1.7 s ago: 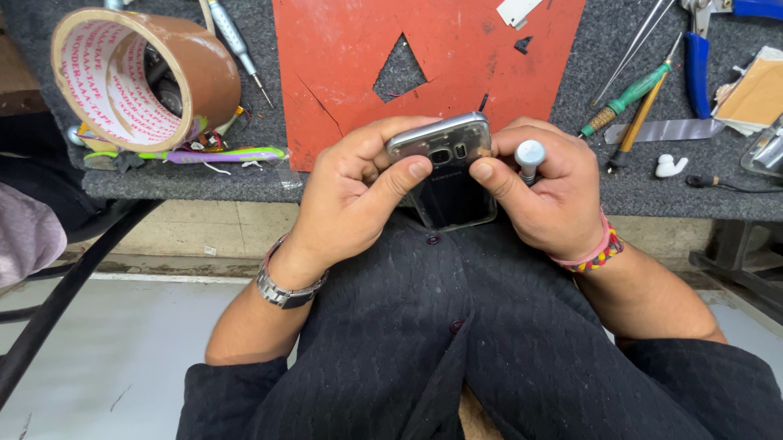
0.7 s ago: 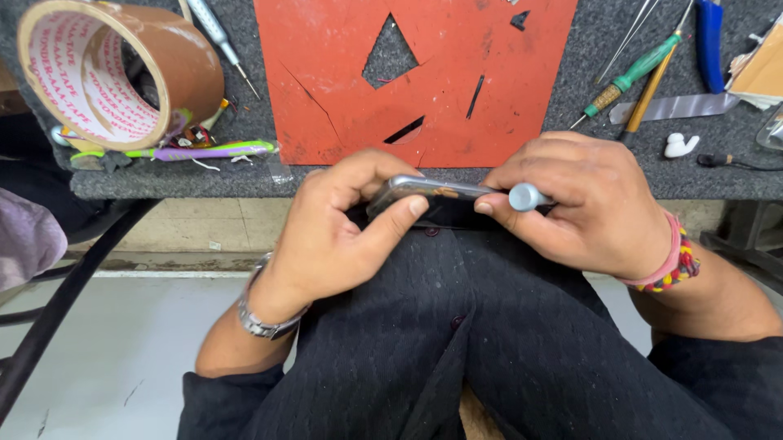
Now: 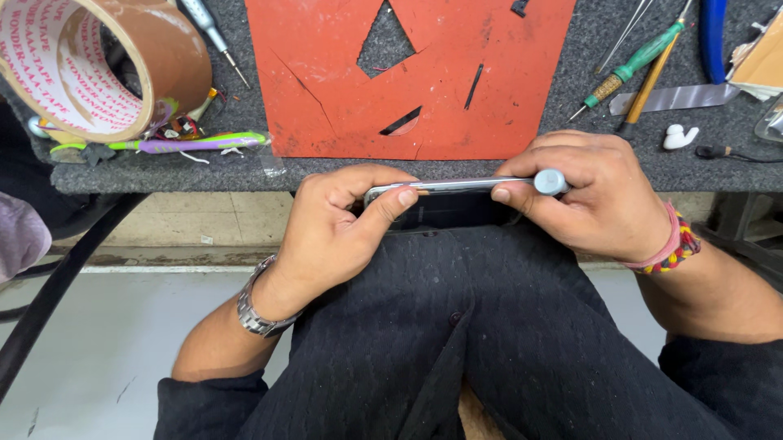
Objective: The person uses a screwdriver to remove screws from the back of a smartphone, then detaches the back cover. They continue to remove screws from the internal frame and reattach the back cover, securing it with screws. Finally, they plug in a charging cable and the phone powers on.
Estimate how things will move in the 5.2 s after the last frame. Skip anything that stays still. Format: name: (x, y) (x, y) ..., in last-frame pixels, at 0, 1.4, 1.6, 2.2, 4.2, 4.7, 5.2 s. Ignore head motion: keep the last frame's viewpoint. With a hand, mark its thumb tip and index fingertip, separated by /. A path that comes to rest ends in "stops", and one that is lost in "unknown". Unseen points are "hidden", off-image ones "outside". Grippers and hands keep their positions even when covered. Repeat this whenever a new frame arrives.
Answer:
black Samsung smartphone: (447, 203) (407, 97) (400, 68) (421, 50) (422, 79) (429, 89) (429, 93)
clear and black phone back cover: (447, 210) (405, 100) (399, 71) (428, 54) (497, 19) stops
silver precision screwdriver: (549, 183) (539, 112) (510, 117) (516, 107) hidden (631, 77) (618, 96)
left hand: (413, 194)/(416, 186) (382, 96)/(407, 51) (383, 57)/(414, 3) (417, 75)/outside (435, 76)/outside (473, 106)/(470, 47) (473, 110)/(478, 81)
right hand: (503, 194)/(504, 184) (488, 122)/(472, 120) (451, 131)/(468, 77) (446, 152)/(491, 42) unknown

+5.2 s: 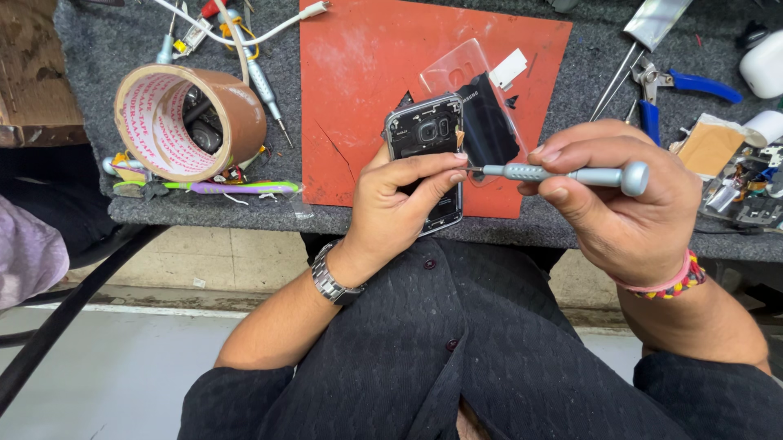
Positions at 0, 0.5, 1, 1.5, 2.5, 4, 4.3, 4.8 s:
black Samsung smartphone: (426, 164) (428, 164) (422, 145) (420, 143) (425, 148) (439, 146) stops
silver precision screwdriver: (557, 174) (553, 178) (530, 216) (519, 220) (540, 108) (496, 110) (497, 107) (502, 111)
left hand: (458, 178)/(462, 157) (463, 180)/(463, 148) (417, 172)/(418, 100) (418, 168)/(417, 102) (429, 146)/(364, 68) (444, 140)/(421, 75) stops
right hand: (544, 184)/(554, 161) (539, 187)/(553, 168) (513, 223)/(528, 205) (508, 227)/(522, 212) (533, 112)/(554, 98) (475, 121)/(496, 99) (478, 117)/(500, 96) (483, 119)/(505, 100)

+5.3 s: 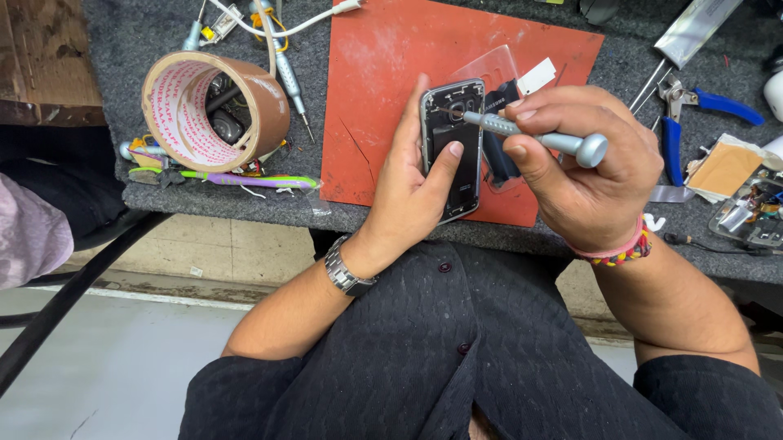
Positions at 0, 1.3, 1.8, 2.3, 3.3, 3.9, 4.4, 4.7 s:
black Samsung smartphone: (451, 152) (441, 151) (445, 154) (446, 153) (447, 164) (446, 169) stops
silver precision screwdriver: (526, 133) (543, 162) (511, 143) (507, 137) (515, 130) (513, 137) (515, 142) (529, 136)
left hand: (458, 145)/(422, 73) (457, 151)/(459, 115) (449, 149)/(390, 77) (451, 149)/(404, 78) (451, 157)/(412, 84) (451, 161)/(414, 92) stops
right hand: (506, 140)/(529, 121) (528, 163)/(545, 147) (493, 152)/(515, 133) (487, 143)/(509, 126) (491, 144)/(526, 123) (498, 150)/(528, 126) (497, 156)/(536, 126) (516, 141)/(570, 106)

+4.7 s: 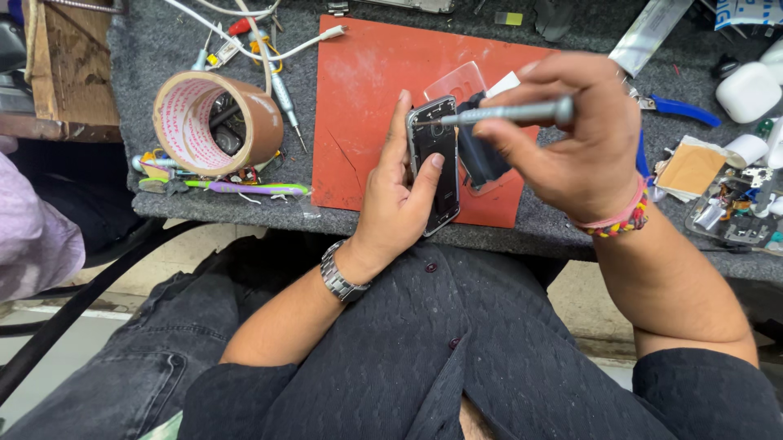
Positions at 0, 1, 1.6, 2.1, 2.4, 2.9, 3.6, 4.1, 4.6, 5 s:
black Samsung smartphone: (433, 165) (363, 162) (377, 158) (390, 160) (397, 164) (399, 163) (407, 154) (405, 153) (412, 160) (411, 160)
clear and black phone back cover: (475, 128) (477, 134) (496, 139) (524, 127) (561, 115) (551, 132) (517, 138) stops
silver precision screwdriver: (502, 114) (499, 162) (547, 139) (590, 141) (623, 140) (612, 150) (474, 213) stops
left hand: (437, 160)/(400, 92) (317, 114)/(374, 106) (296, 105)/(412, 92) (305, 115)/(424, 109) (316, 111)/(435, 113) (323, 112)/(439, 113) (324, 124)/(445, 104) (319, 120)/(438, 101) (327, 127)/(448, 112) (327, 126)/(447, 112)
right hand: (490, 121)/(537, 78) (472, 178)/(514, 113) (505, 149)/(530, 129) (546, 141)/(560, 123) (577, 132)/(594, 118) (565, 146)/(576, 130) (433, 236)/(430, 227) (434, 231)/(427, 228) (438, 236)/(431, 233) (436, 236)/(430, 234)

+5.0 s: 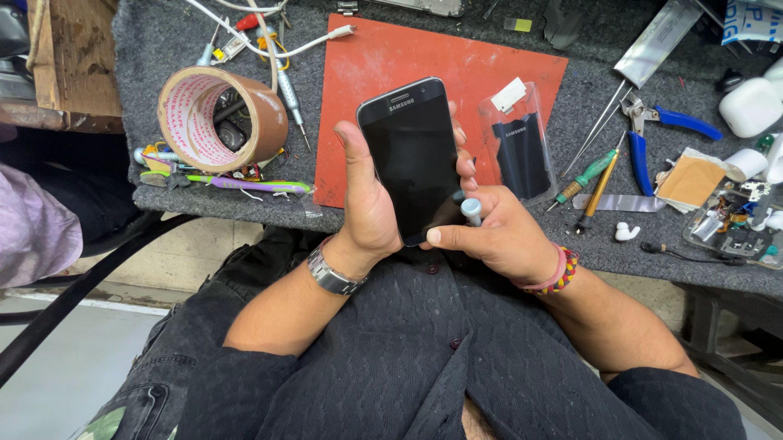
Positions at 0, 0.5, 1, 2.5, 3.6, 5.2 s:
black Samsung smartphone: (412, 161) (414, 162) (412, 165) (304, 161) (237, 96) outside
silver precision screwdriver: (472, 214) (472, 214) (471, 217) (535, 152) stops
white charging cable: (302, 48) (302, 48) (302, 48) (302, 48) (345, 113) hidden
left hand: (330, 126)/(449, 115) (330, 127)/(452, 117) (331, 130)/(448, 120) (214, 115)/(315, 110) (122, 63)/(224, 29) outside
right hand: (435, 237)/(429, 235) (437, 237)/(430, 234) (436, 239)/(430, 239) (357, 57)/(352, 3) (391, 133)/(386, 118) unknown

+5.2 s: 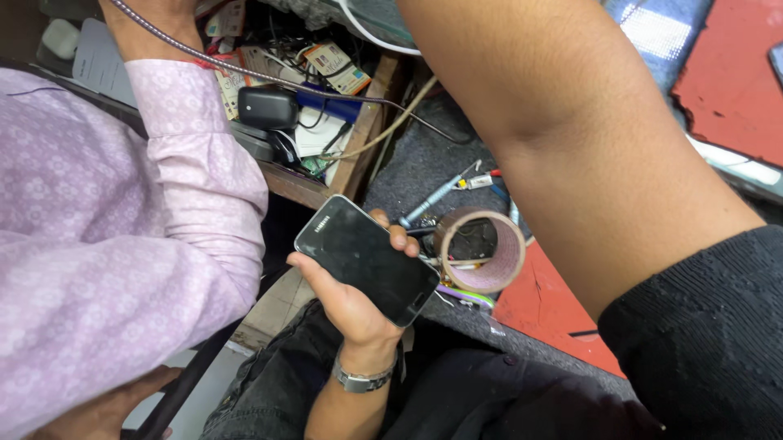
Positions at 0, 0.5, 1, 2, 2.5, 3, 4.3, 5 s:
black Samsung smartphone: (367, 259) (364, 258) (372, 280) (516, 354) (551, 351) (600, 337) (666, 322) (650, 325)
clear and black phone back cover: (667, 343) (667, 343) (667, 343) (667, 343) (667, 343) (667, 343) (667, 343) (707, 354)
white charging cable: hidden hidden (442, 222) (527, 264) (524, 244) (523, 244) (547, 279) (547, 279)
left hand: (285, 257)/(352, 210) (295, 255)/(358, 215) (317, 278)/(356, 224) (523, 366)/(507, 305) (567, 362)/(558, 295) (612, 356)/(613, 342) (662, 335)/(691, 313) (654, 362)/(676, 297)

